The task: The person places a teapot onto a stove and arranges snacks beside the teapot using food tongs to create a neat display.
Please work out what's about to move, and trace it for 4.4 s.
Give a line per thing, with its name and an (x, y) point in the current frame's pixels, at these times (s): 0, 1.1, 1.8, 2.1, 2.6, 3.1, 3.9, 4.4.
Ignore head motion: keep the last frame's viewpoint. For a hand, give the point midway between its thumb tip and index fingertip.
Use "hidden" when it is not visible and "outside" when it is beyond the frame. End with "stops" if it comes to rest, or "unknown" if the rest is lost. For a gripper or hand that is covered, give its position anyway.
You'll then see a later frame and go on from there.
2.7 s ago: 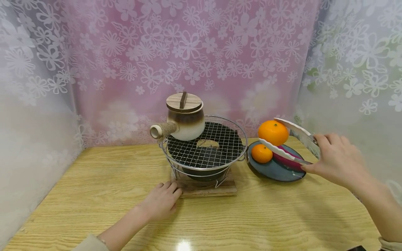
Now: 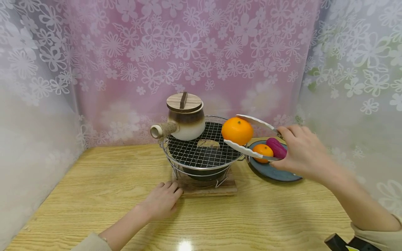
metal tongs with white tips: (263, 157) (250, 160) (240, 161) (233, 161) (224, 161) (218, 163) (211, 165) (210, 165)
orange: (237, 132) (224, 135) (213, 138) (206, 138) (198, 138) (192, 141) (187, 144) (186, 145)
right hand: (278, 147) (266, 147) (255, 148) (248, 148) (239, 147) (233, 150) (226, 153) (225, 153)

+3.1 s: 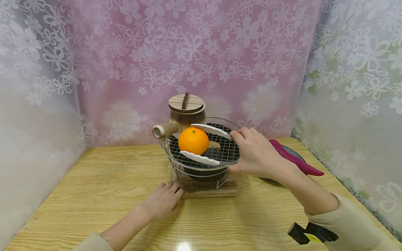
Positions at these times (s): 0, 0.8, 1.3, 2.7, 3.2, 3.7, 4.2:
metal tongs with white tips: (219, 163) (212, 165) (211, 165) (217, 166) (227, 165) (237, 163) (250, 162)
orange: (193, 142) (188, 145) stops
right hand: (234, 150) (227, 154) (226, 154) (232, 153) (242, 153) (251, 151) (264, 153)

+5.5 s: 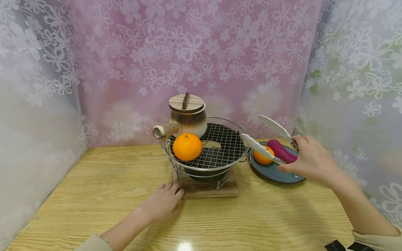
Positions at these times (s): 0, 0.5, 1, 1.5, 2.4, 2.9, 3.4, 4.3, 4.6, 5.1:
metal tongs with white tips: (274, 158) (280, 155) (282, 157) (281, 162) (278, 167) (276, 171) (275, 171) (276, 174) stops
right hand: (286, 152) (294, 155) (296, 159) (295, 160) (292, 168) (291, 171) stops

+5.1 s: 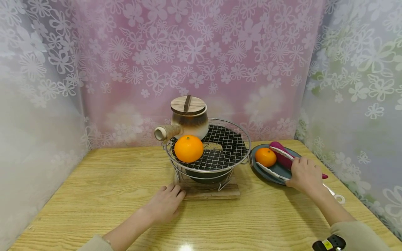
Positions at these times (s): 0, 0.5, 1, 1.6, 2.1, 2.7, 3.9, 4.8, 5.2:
metal tongs with white tips: (280, 176) (280, 177) (280, 176) (280, 177) (281, 176) (283, 173) (289, 169) (289, 166) (291, 165)
orange: (266, 158) (266, 158) (266, 158) (265, 157) (266, 155) (267, 152) (270, 146) (268, 143) (269, 140)
right hand: (294, 176) (295, 175) (295, 174) (295, 175) (297, 173) (299, 170) (305, 165) (306, 161) (308, 160)

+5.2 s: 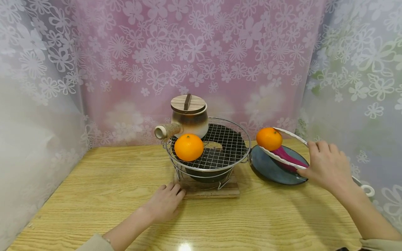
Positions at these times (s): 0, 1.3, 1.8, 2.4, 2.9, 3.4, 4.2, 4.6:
metal tongs with white tips: (291, 164) (293, 157) (289, 157) (286, 160) (279, 164) (273, 167) (266, 174) (263, 174)
orange: (269, 139) (268, 131) (263, 130) (258, 131) (249, 135) (242, 139) (231, 147) (228, 148)
right hand: (308, 159) (312, 152) (308, 151) (304, 152) (297, 154) (290, 155) (281, 159) (277, 159)

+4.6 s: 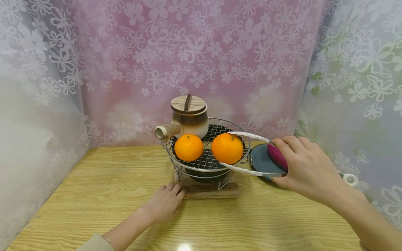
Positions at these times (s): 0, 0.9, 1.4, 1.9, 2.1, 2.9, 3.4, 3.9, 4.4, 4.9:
metal tongs with white tips: (263, 174) (258, 174) (256, 173) (256, 172) (255, 172) (252, 171) (252, 171) (253, 171) (255, 172) (257, 173)
orange: (227, 149) (224, 151) (221, 150) (221, 151) stops
right hand: (276, 159) (272, 159) (270, 157) (268, 155) (268, 155) (265, 155) (264, 154) (265, 154) (267, 155) (269, 155)

